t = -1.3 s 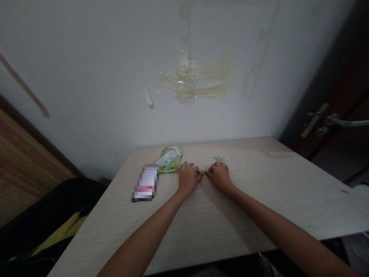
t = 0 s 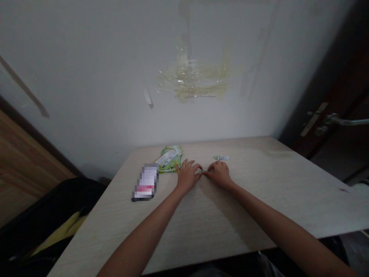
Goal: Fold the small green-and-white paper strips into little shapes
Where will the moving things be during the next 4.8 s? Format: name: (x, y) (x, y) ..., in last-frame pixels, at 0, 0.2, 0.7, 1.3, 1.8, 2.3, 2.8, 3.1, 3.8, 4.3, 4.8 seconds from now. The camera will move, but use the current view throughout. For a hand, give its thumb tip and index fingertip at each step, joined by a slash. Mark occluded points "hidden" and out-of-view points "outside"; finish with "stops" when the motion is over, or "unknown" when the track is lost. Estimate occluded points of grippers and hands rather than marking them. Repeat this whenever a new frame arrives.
right hand: (204, 172)/(208, 170) (205, 172)/(208, 169) (208, 172)/(208, 169) (209, 171)/(208, 170) (206, 171)/(208, 170) (207, 172)/(207, 170) (208, 173)/(206, 170) (209, 174)/(207, 170) (211, 170)/(210, 170) (210, 173)/(209, 171) (208, 174)/(207, 172)

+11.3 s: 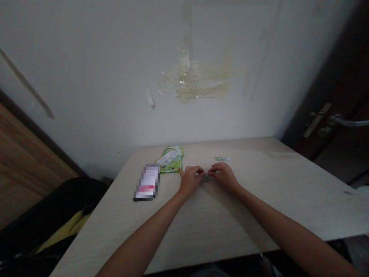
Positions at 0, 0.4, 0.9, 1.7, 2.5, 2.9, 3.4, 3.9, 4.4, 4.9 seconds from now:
right hand: (209, 173)/(208, 173) (209, 173)/(208, 173) (210, 175)/(207, 170) (209, 174)/(207, 173) (208, 176)/(207, 170) (208, 176)/(208, 171) (208, 172)/(208, 172) (208, 173)/(207, 172) (206, 178)/(207, 178) (206, 180)/(206, 179)

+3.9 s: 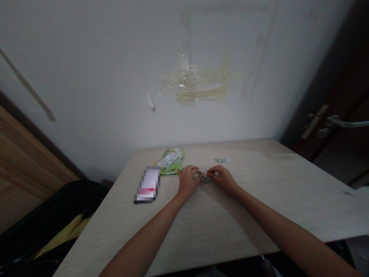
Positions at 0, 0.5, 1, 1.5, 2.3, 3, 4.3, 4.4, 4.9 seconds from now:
right hand: (208, 175)/(207, 173) (206, 180)/(207, 180) (207, 182)/(206, 181) (207, 179)/(205, 178) (208, 180)/(207, 175) (208, 175)/(208, 174) (212, 171)/(212, 172) (212, 171)/(212, 171) (215, 169)/(214, 170)

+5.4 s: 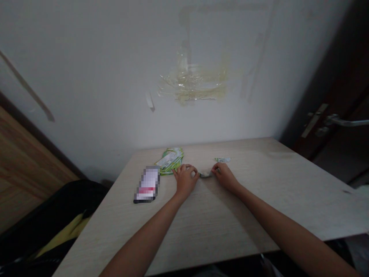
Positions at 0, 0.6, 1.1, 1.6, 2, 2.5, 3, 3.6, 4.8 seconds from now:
left hand: (197, 174)/(197, 173) (199, 175)/(201, 172) (200, 174)/(198, 173) (200, 174)/(197, 173) (199, 174)/(197, 173) (200, 174)/(201, 172) (202, 174)/(201, 174) (202, 175)/(200, 172) (204, 179)/(203, 176)

